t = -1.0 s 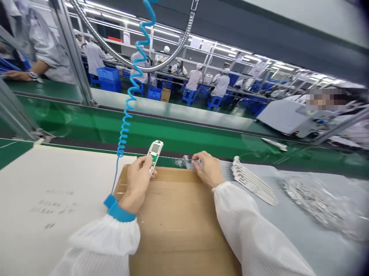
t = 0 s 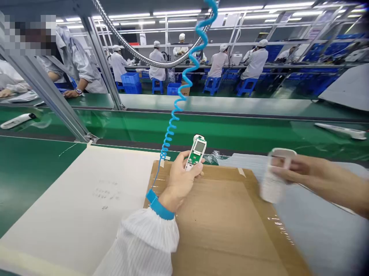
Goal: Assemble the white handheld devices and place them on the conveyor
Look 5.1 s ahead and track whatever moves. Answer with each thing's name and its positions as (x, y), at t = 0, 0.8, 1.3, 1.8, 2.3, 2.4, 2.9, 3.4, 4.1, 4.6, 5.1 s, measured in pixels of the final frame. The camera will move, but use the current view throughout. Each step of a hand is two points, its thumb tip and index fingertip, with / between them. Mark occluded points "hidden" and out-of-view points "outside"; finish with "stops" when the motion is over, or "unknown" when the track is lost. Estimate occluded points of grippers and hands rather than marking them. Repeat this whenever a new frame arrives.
white device body with green circuit board: (196, 155) (209, 157) (239, 159) (250, 171) (243, 164) (241, 165) (241, 162) (236, 161) (164, 128) (135, 127) (135, 127)
white plastic front cover: (276, 176) (217, 167) (224, 165) (239, 178) (225, 169) (225, 170) (232, 166) (227, 159) (164, 127) (134, 126) (134, 126)
left hand: (205, 163)/(198, 155) (198, 156)/(196, 165) (209, 169)/(210, 162) (224, 185)/(207, 180) (224, 172)/(217, 162) (223, 172)/(217, 161) (207, 171)/(205, 168) (196, 155)/(195, 167) (157, 133)/(156, 133) (228, 178)/(233, 175) (219, 182)/(226, 178)
right hand: (279, 158)/(279, 152) (217, 166)/(209, 155) (219, 163)/(212, 157) (239, 151)/(233, 164) (211, 164)/(207, 164) (212, 163)/(208, 164) (231, 154)/(225, 155) (226, 154)/(216, 152) (223, 155)/(217, 154) (212, 171)/(206, 160) (208, 176)/(205, 165)

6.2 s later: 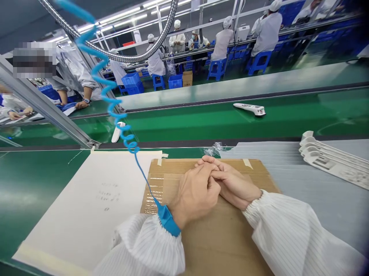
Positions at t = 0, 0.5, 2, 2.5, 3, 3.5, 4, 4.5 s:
white device body with green circuit board: (250, 109) (250, 109) (207, 118) (200, 160) (200, 158) (180, 151) (170, 148) (163, 147)
left hand: (211, 180)/(220, 178) (197, 174)/(214, 166) (183, 165)/(191, 159) (196, 164)/(198, 162) (193, 163)/(195, 159) (177, 156)/(178, 154) (170, 151)/(171, 151) (166, 150)/(167, 150)
right hand: (204, 174)/(203, 159) (204, 170)/(203, 159) (209, 119)/(209, 120) (219, 143)/(216, 142) (216, 153)/(214, 155) (230, 149)/(230, 153) (207, 151)/(210, 153) (209, 144)/(213, 147)

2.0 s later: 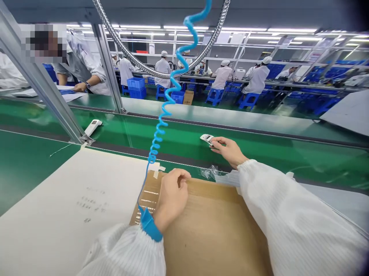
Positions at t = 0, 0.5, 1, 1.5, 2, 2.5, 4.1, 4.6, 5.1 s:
white device body with green circuit board: (209, 140) (204, 183) (205, 182) (187, 170) (176, 165) (167, 163) (163, 162) (187, 174) (190, 173)
left hand: (181, 182)/(190, 178) (196, 185)/(197, 183) (192, 183)/(195, 178) (177, 172)/(178, 170) (172, 166)/(171, 166) (167, 163)/(167, 163) (171, 161)/(171, 161) (197, 175)/(193, 172) (197, 175)/(191, 171)
right hand: (210, 141)/(210, 142) (222, 169)/(218, 166) (217, 177)/(214, 178) (231, 176)/(229, 180) (204, 172)/(207, 175) (207, 165)/(211, 169) (266, 190)/(264, 187) unknown

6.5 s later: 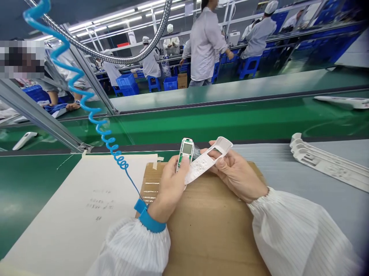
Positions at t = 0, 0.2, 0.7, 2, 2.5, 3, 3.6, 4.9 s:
white device body with green circuit board: (185, 157) (182, 154) (200, 157) (205, 164) (201, 167) (158, 151) (139, 126) (90, 132)
white plastic front cover: (206, 161) (201, 162) (201, 162) (205, 168) (199, 166) (157, 150) (138, 125) (90, 132)
left hand: (190, 156)/(190, 165) (176, 151)/(188, 160) (199, 166)/(199, 157) (212, 176)/(207, 156) (194, 158)/(197, 180) (170, 155)/(164, 150) (158, 135)/(157, 134) (178, 164)/(182, 163)
right hand: (217, 155)/(209, 143) (214, 155)/(207, 145) (206, 159)/(202, 152) (215, 152)/(206, 156) (221, 147)/(205, 151) (207, 159)/(206, 156) (213, 161)/(215, 154) (207, 163)/(213, 156)

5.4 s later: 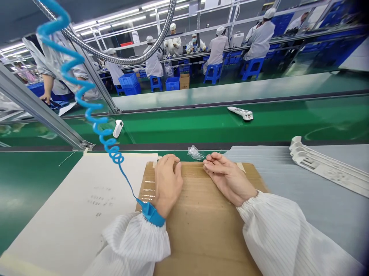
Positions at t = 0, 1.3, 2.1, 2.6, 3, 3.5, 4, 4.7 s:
white device body with green circuit board: (241, 113) (241, 113) (241, 113) (241, 113) (168, 120) hidden (188, 184) (138, 173)
left hand: (177, 163)/(181, 163) (176, 164)/(180, 163) (173, 160)/(176, 159) (178, 164)/(182, 164) (177, 162)/(181, 162) (198, 170)/(199, 165) (204, 182)/(206, 182) (182, 157)/(184, 161)
right hand: (206, 163)/(213, 156) (206, 164)/(213, 157) (200, 157)/(208, 150) (213, 123)/(216, 121) (186, 122)/(189, 118) (207, 153)/(200, 147) (208, 165)/(206, 166) (198, 145)/(197, 147)

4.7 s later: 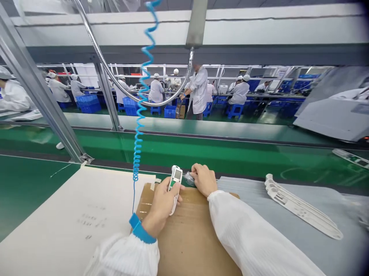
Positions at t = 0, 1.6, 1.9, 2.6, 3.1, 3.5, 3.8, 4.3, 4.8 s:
white device body with green circuit board: (175, 186) (189, 189) (181, 186) (191, 186) (213, 203) (186, 192) (183, 195) (203, 191) (194, 191)
white plastic front cover: hidden hidden (197, 187) (195, 191) (215, 208) (188, 195) (187, 197) (205, 194) (195, 190)
left hand: (180, 181)/(181, 186) (199, 198)/(195, 191) (191, 187)/(185, 188) (194, 193)/(192, 182) (218, 216)/(208, 201) (204, 196)/(197, 181) (206, 196)/(204, 185) (196, 195)/(197, 194) (190, 183)/(191, 203)

